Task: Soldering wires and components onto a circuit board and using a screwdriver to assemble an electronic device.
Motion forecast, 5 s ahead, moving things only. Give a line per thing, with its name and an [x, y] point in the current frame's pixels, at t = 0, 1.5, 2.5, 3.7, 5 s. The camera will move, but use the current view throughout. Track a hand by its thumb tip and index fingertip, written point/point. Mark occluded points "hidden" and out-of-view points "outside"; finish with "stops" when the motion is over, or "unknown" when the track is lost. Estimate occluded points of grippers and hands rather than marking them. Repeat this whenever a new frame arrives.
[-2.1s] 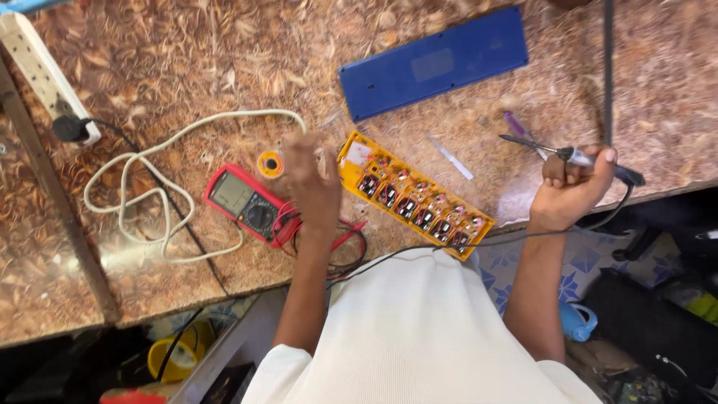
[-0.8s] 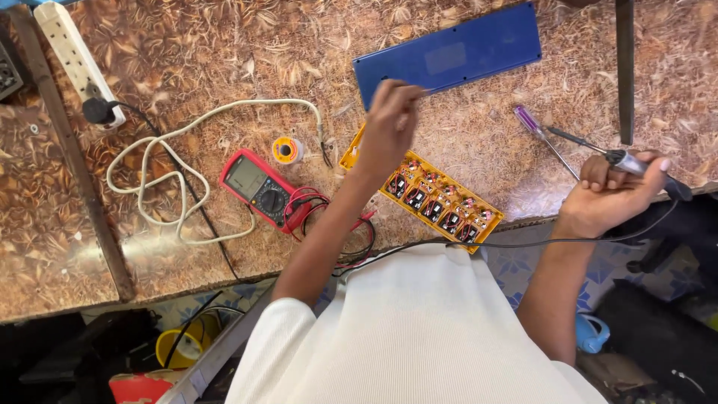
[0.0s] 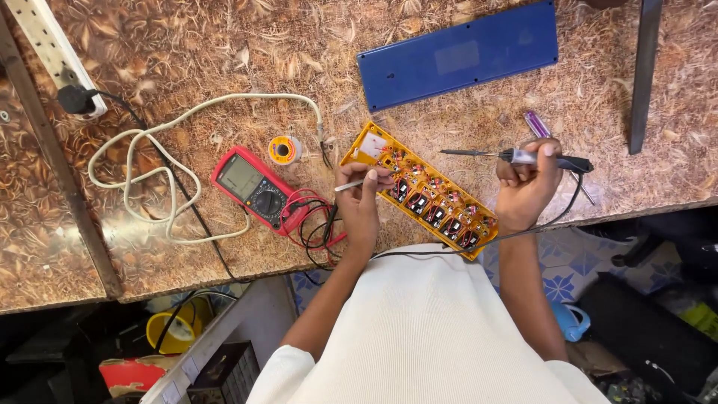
soldering iron with black handle: [518, 156] [499, 158] [493, 156] [467, 154] [466, 154]
right hand: [549, 147]/[534, 153] [525, 146]/[512, 153] [519, 144]/[506, 150] [483, 138]/[474, 146] [481, 138]/[473, 147]

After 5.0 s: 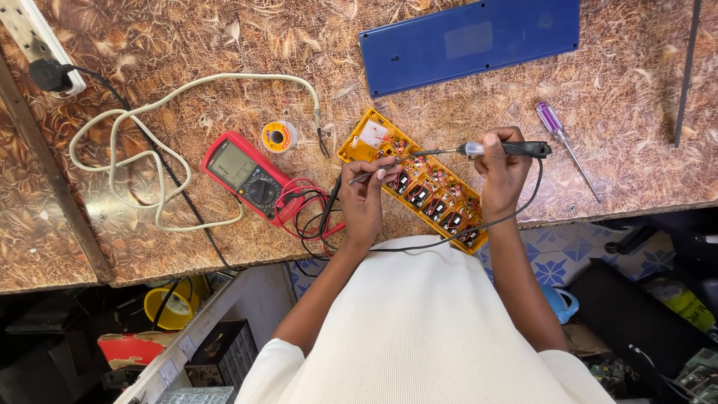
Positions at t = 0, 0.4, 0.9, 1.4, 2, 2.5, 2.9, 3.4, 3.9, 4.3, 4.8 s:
soldering iron with black handle: [475, 148] [474, 148] [484, 148] [488, 148] [490, 149] [491, 151] [497, 149] [500, 150] [509, 158] [547, 179] [546, 194]
metal tweezers: [374, 172] [373, 172] [373, 170] [375, 169] [372, 171] [372, 171] [373, 171] [374, 170] [366, 174] [349, 182] [333, 175]
left hand: [380, 170]/[375, 170] [379, 169]/[375, 169] [379, 168]/[375, 168] [378, 168]/[374, 166] [378, 168]/[373, 166] [377, 168]/[373, 167] [378, 168]/[374, 167] [377, 168]/[375, 168] [372, 172]/[367, 170] [353, 179]/[351, 176] [341, 186]/[348, 170]
right hand: [492, 132]/[482, 141] [492, 132]/[482, 140] [504, 133]/[492, 142] [509, 133]/[496, 141] [512, 136]/[499, 143] [513, 137]/[500, 143] [520, 136]/[505, 142] [524, 137]/[510, 143] [535, 148]/[520, 150] [573, 180]/[566, 174] [556, 203]/[555, 189]

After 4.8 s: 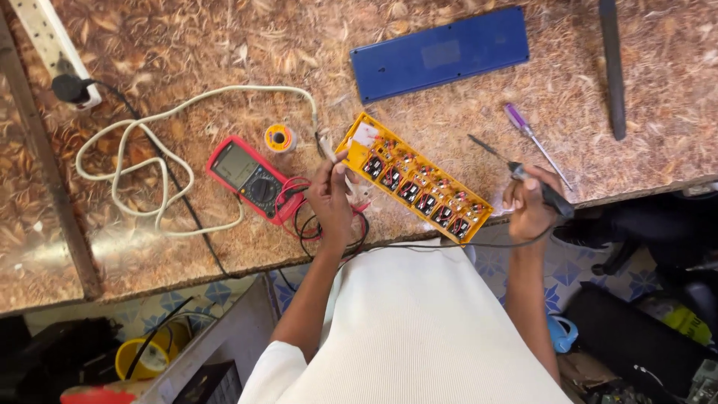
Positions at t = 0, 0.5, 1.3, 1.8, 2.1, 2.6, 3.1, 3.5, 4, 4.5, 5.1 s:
soldering iron with black handle: [521, 173] [490, 193] [480, 170] [471, 160] [462, 151] [457, 145] [455, 143] [455, 142] [454, 141] stops
metal tweezers: [331, 157] [337, 156] [416, 165] [398, 151] [417, 154] [420, 157] [417, 157] [409, 166] [405, 146] [395, 137] [394, 149]
left hand: [338, 166]/[344, 153] [336, 161]/[350, 162] [414, 175]/[422, 153] [401, 160]/[409, 152] [410, 161]/[417, 153] [410, 165]/[414, 153] [411, 166]/[412, 158] [406, 170]/[411, 159] [405, 142]/[420, 150] [403, 131]/[410, 132] [409, 142]/[414, 141]
right hand: [530, 180]/[528, 168] [444, 232]/[468, 199] [445, 193]/[458, 181] [442, 177]/[449, 171] [434, 171]/[441, 162] [429, 169]/[437, 158] [429, 166]/[436, 155] [429, 164]/[435, 154] [430, 162]/[435, 151] [432, 158]/[436, 148] [431, 153]/[436, 146]

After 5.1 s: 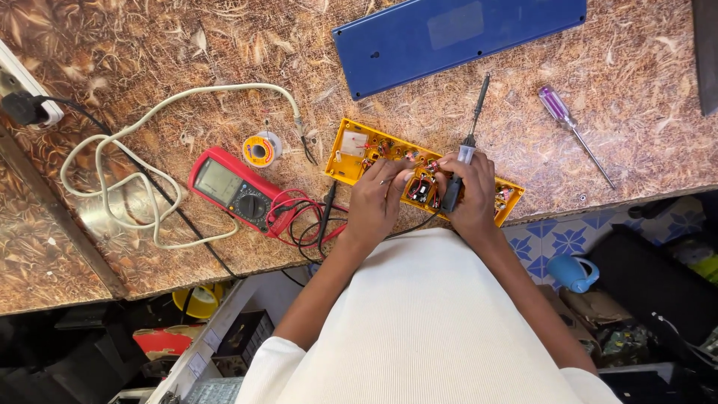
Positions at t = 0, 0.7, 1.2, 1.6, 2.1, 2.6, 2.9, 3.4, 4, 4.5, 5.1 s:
soldering iron with black handle: [467, 151] [467, 152] [471, 157] [462, 161] [452, 155] [451, 155] [448, 157] [464, 160] [487, 174] [487, 172] [521, 195]
metal tweezers: [389, 178] [390, 190] [395, 193] [394, 198] [395, 195] [395, 195] [394, 195] [386, 194] [392, 192] [381, 198] [298, 194]
left hand: [406, 173]/[414, 165] [403, 182]/[415, 175] [404, 189]/[412, 180] [407, 190]/[413, 180] [407, 188]/[412, 179] [406, 188]/[412, 179] [407, 188]/[412, 181] [398, 190]/[407, 183] [404, 189]/[414, 182] [393, 192]/[405, 182] [305, 199]/[323, 191]
right hand: [438, 170]/[442, 165] [439, 172]/[444, 165] [441, 180]/[448, 171] [437, 181]/[432, 175] [433, 176]/[422, 169] [429, 177]/[421, 171] [428, 177]/[420, 170] [439, 176]/[431, 170] [456, 189]/[453, 187] [450, 189]/[450, 185] [501, 236]/[503, 197]

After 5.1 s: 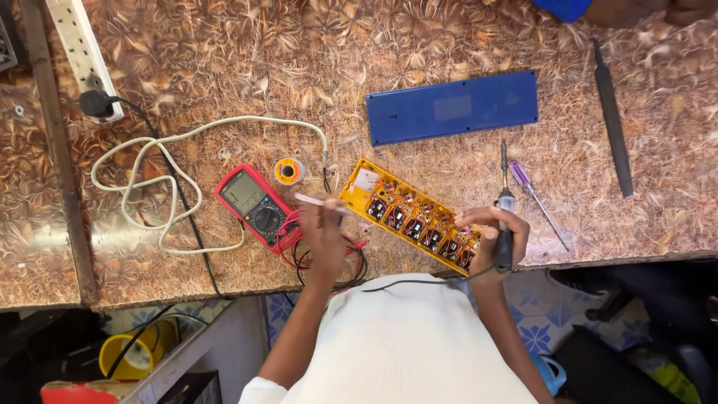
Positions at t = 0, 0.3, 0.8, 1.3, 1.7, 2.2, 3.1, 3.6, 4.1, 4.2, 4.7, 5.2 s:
soldering iron with black handle: [506, 204] [505, 212] [508, 218] [505, 218] [511, 216] [518, 196] [487, 181] [485, 190] stops
metal tweezers: [321, 203] [302, 184] [266, 165] [270, 171] [274, 175] [279, 180] stops
solder spool with orange label: [289, 171] [289, 171] [289, 171] [301, 169] [294, 171] [378, 200] [404, 211] stops
left hand: [333, 200]/[346, 200] [309, 195]/[303, 186] [273, 180]/[258, 151] [308, 186]/[292, 154] [307, 175]/[286, 151] [399, 200]/[394, 197] [416, 214]/[410, 204] [415, 215]/[409, 205] stops
right hand: [492, 234]/[492, 210] [497, 234]/[495, 214] [496, 240]/[496, 220] [493, 241]/[495, 219] [505, 244]/[504, 217] [536, 206]/[518, 197] [509, 167]/[489, 179] [507, 177]/[491, 186] [505, 182]/[491, 191] stops

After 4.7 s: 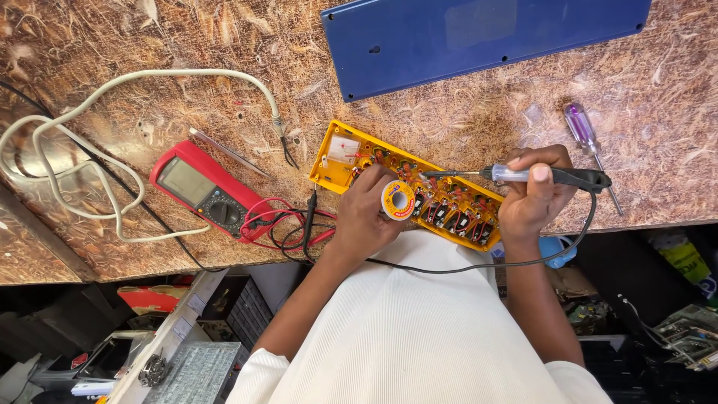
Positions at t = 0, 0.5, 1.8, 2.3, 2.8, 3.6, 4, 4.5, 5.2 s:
soldering iron with black handle: [512, 173] [511, 174] [512, 174] [521, 172] [504, 166] [500, 168] [501, 170] [533, 188] [550, 229]
solder spool with orange label: [398, 200] [399, 198] [397, 199] [396, 203] [398, 203] [402, 201] [403, 202] [380, 219] [255, 141]
left hand: [411, 205]/[402, 189] [413, 204]/[403, 187] [408, 204]/[403, 187] [406, 216]/[402, 196] [408, 209]/[402, 190] [409, 209]/[401, 190] [410, 210]/[402, 191] [387, 219]/[389, 205] [274, 164]/[232, 132]
right hand: [544, 165]/[522, 169] [544, 166]/[520, 172] [546, 166]/[522, 172] [557, 160]/[531, 165] [529, 148]/[505, 157] [524, 152]/[500, 159] [526, 153]/[501, 161] [570, 179]/[544, 177] [589, 232]/[562, 225]

